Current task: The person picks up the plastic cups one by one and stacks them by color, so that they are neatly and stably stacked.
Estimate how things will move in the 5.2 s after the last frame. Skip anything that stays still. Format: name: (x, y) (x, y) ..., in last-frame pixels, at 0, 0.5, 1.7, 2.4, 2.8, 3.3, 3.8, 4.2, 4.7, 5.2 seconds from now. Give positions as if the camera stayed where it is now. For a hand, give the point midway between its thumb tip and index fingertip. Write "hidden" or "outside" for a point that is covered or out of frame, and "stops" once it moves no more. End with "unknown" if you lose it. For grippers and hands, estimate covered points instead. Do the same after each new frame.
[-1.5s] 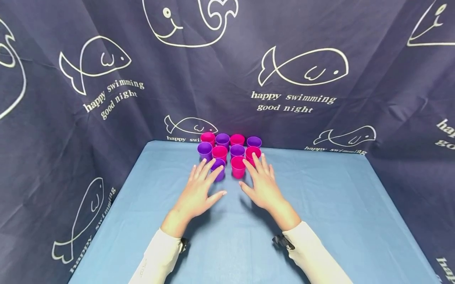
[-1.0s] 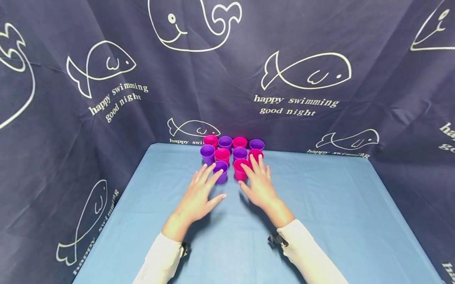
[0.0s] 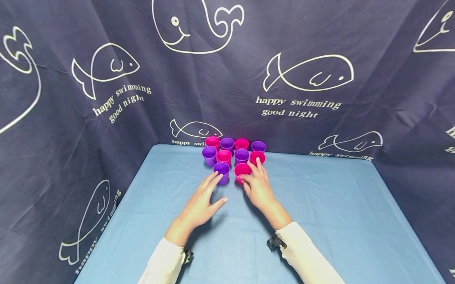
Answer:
pink plastic cup: (242, 173) (242, 176) (231, 186) (225, 191) (224, 195) (224, 198) stops
left hand: (228, 188) (230, 187) (233, 189) (231, 190) (231, 193) (233, 199) stops
right hand: (245, 181) (245, 180) (235, 188) (235, 187) (249, 173) (254, 168) (264, 162) stops

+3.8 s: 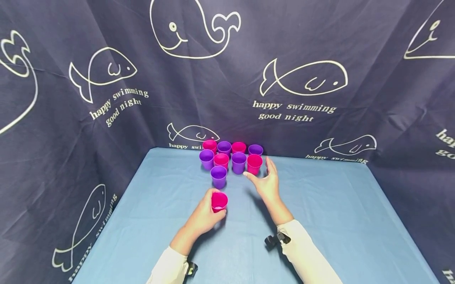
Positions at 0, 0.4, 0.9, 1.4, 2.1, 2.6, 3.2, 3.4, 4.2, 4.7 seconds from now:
pink plastic cup: (255, 164) (255, 164) (255, 164) (256, 164) (257, 167) (256, 172) (254, 178) (254, 178) (251, 182) (248, 182)
right hand: (261, 165) (261, 165) (258, 164) (261, 163) (260, 166) (259, 171) (254, 175) (254, 176) (252, 179) (250, 181)

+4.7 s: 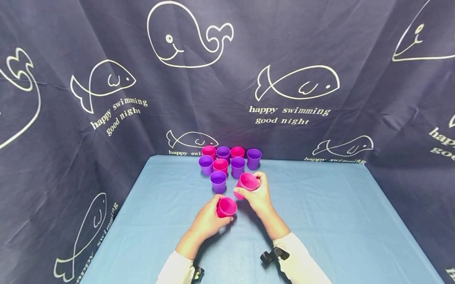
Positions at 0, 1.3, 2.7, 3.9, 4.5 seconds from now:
pink plastic cup: (226, 208) (222, 210) (217, 209) (216, 211) (219, 212)
pink plastic cup: (246, 185) (235, 196) (222, 201) (217, 205) (220, 205)
left hand: (233, 211) (234, 210) (227, 205) (222, 209) (224, 209)
right hand: (248, 184) (236, 195) (224, 202) (229, 173) (226, 167)

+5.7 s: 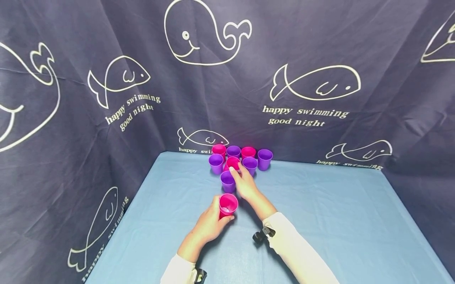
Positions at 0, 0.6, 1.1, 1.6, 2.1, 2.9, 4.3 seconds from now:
pink plastic cup: (232, 164) (233, 163) (236, 161) (240, 165) (244, 169) (245, 178) (231, 191)
right hand: (239, 165) (241, 165) (245, 164) (247, 163) (250, 164) (248, 175) (233, 190)

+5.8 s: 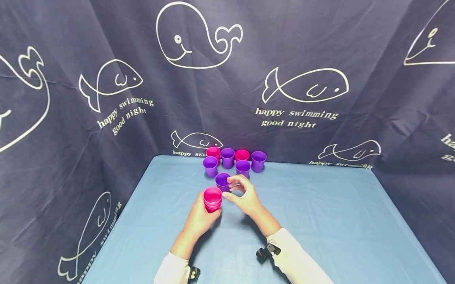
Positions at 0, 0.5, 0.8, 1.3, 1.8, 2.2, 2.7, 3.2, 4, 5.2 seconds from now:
right hand: (230, 188) (239, 175) (243, 168) (246, 160) (245, 156) (244, 155) (243, 153) (244, 153) (250, 145) (252, 144)

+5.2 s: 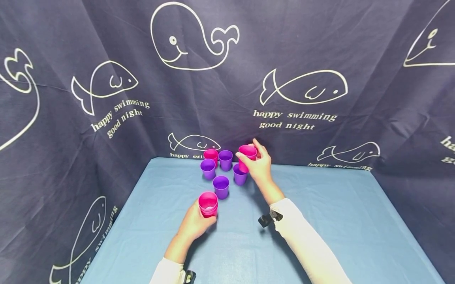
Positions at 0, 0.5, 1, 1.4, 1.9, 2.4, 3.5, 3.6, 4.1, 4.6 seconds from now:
pink plastic cup: (247, 157) (242, 164) (237, 169) (232, 174) (226, 179) (221, 187) (218, 191) (218, 191) (215, 196) (214, 198)
right hand: (250, 146) (242, 159) (236, 166) (231, 171) (226, 176) (220, 183) (217, 189) (217, 190) (213, 195) (212, 199)

